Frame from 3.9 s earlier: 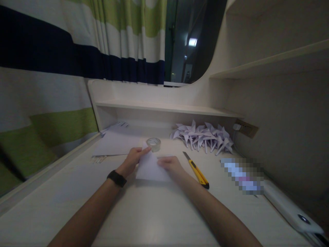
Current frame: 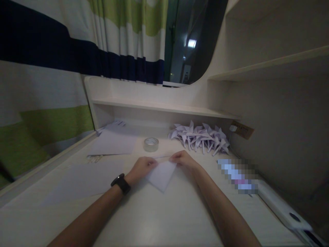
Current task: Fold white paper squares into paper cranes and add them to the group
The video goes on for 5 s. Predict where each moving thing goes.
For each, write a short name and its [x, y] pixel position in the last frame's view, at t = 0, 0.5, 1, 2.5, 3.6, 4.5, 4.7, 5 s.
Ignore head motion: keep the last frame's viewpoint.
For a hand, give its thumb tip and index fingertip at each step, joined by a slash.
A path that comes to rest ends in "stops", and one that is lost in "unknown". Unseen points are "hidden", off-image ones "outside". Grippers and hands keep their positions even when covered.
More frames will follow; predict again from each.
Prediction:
white paper square: [162, 175] [166, 169] [167, 169] [156, 158] [159, 158] [163, 170] stops
left hand: [158, 164]/[159, 166] [163, 187]/[167, 159] [163, 172]/[167, 160] [153, 156]/[155, 152] [151, 157]/[153, 154] [151, 157]/[153, 160] [153, 159]/[155, 157] [152, 167]/[154, 167]
right hand: [169, 160]/[170, 162] [172, 157]/[172, 158] [172, 152]/[172, 152] [166, 163]/[163, 155] [169, 160]/[167, 157] [184, 166]/[179, 163] [180, 165]/[179, 161] [177, 172]/[175, 167]

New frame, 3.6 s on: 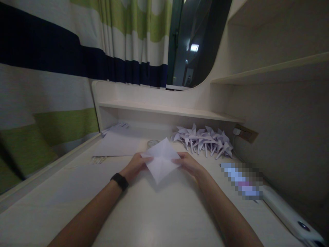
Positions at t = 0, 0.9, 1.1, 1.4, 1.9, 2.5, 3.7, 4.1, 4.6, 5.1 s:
white paper square: [161, 160] [166, 172] [166, 172] [168, 173] [164, 198] [165, 196] [167, 199] [164, 201] [178, 203] [175, 202]
yellow utility knife: hidden [200, 179] [200, 179] [200, 179] [200, 179] [200, 179] [200, 179] [200, 179] [200, 179] [196, 172]
left hand: [154, 159]/[156, 156] [154, 159]/[156, 162] [156, 161]/[157, 159] [155, 169]/[157, 169] [161, 190]/[162, 191] [157, 203]/[160, 201] [123, 208]/[143, 203] [114, 207]/[132, 201] [173, 227]/[181, 194] [172, 219]/[179, 193]
right hand: [172, 162]/[170, 159] [187, 168]/[182, 166] [183, 168]/[181, 163] [180, 175]/[178, 170] [173, 191]/[169, 194] [173, 207]/[169, 206] [200, 221]/[191, 216] [198, 221]/[190, 217] [196, 222]/[188, 215] [196, 175]/[199, 168]

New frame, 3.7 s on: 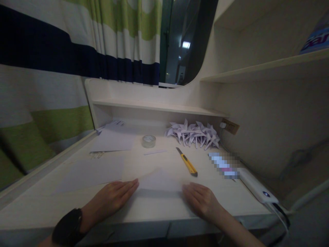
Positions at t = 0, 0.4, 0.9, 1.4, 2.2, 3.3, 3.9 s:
white paper square: [161, 182] [159, 184] [171, 185] [168, 185] [170, 185] [171, 186] [172, 187]
yellow utility knife: [187, 163] [187, 163] [187, 163] [186, 160] [189, 180] [189, 185] [191, 187]
left hand: [124, 191]/[141, 186] [116, 190]/[132, 185] [167, 203]/[174, 178] [166, 197]/[172, 177] [167, 194]/[171, 177] [163, 191]/[170, 180] [166, 189]/[172, 183]
right hand: [189, 196]/[182, 194] [187, 196]/[181, 195] [186, 198]/[179, 193] [187, 164]/[189, 158] [197, 183]/[189, 180] [187, 189]/[181, 186] [189, 191]/[182, 187]

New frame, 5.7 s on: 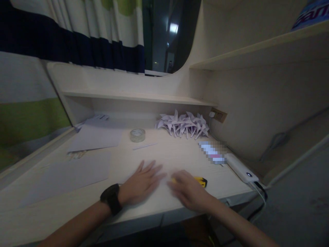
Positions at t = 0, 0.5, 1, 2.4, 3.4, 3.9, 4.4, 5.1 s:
white paper square: [163, 180] [163, 180] [163, 180] [162, 179] [159, 176] hidden hidden [146, 178]
yellow utility knife: [184, 181] [183, 182] [183, 181] [183, 182] [189, 182] [189, 181] [188, 179] [186, 175]
left hand: [158, 185]/[166, 175] [156, 182]/[163, 172] [156, 183]/[163, 172] [155, 181]/[162, 172] [154, 182]/[156, 167] unknown
right hand: [175, 193]/[170, 188] [176, 193]/[171, 191] [176, 187]/[171, 183] [181, 189]/[169, 187] [185, 185]/[182, 183] [186, 185]/[182, 180] [186, 185]/[182, 179] [182, 178]/[179, 175]

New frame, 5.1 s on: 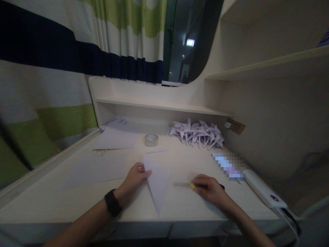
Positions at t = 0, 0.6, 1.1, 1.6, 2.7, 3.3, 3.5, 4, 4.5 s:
white paper square: [158, 183] [160, 191] [157, 196] [162, 187] [168, 190] [171, 190] [171, 191] [172, 191] [171, 194]
yellow utility knife: [198, 186] [196, 184] [191, 186] [185, 186] [186, 188] [193, 196] [194, 198] stops
left hand: [153, 170]/[149, 168] [162, 171]/[171, 167] [159, 171]/[164, 173] [157, 167]/[161, 168] [166, 187]/[172, 174] [166, 188]/[171, 174] unknown
right hand: [194, 189]/[190, 185] [191, 184]/[188, 183] [187, 184]/[184, 184] [179, 184]/[177, 186] [182, 189]/[178, 188] [189, 199]/[184, 197] [190, 200]/[185, 199] stops

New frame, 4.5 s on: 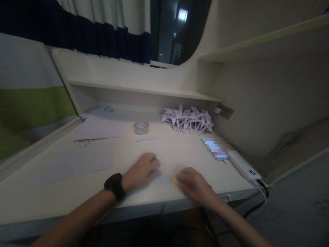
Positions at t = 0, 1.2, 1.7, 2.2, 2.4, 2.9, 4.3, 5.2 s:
left hand: [161, 172]/[160, 169] [158, 181]/[156, 172] [159, 186]/[158, 172] [161, 170]/[158, 170] [160, 168]/[158, 169] [160, 168]/[156, 170] [162, 171]/[158, 171] [154, 181]/[161, 171]
right hand: [180, 183]/[176, 182] [177, 180]/[173, 181] [178, 180]/[172, 178] [175, 180]/[171, 178] [174, 180]/[171, 179] [174, 180]/[171, 179] [172, 190]/[166, 185] [172, 189]/[165, 183]

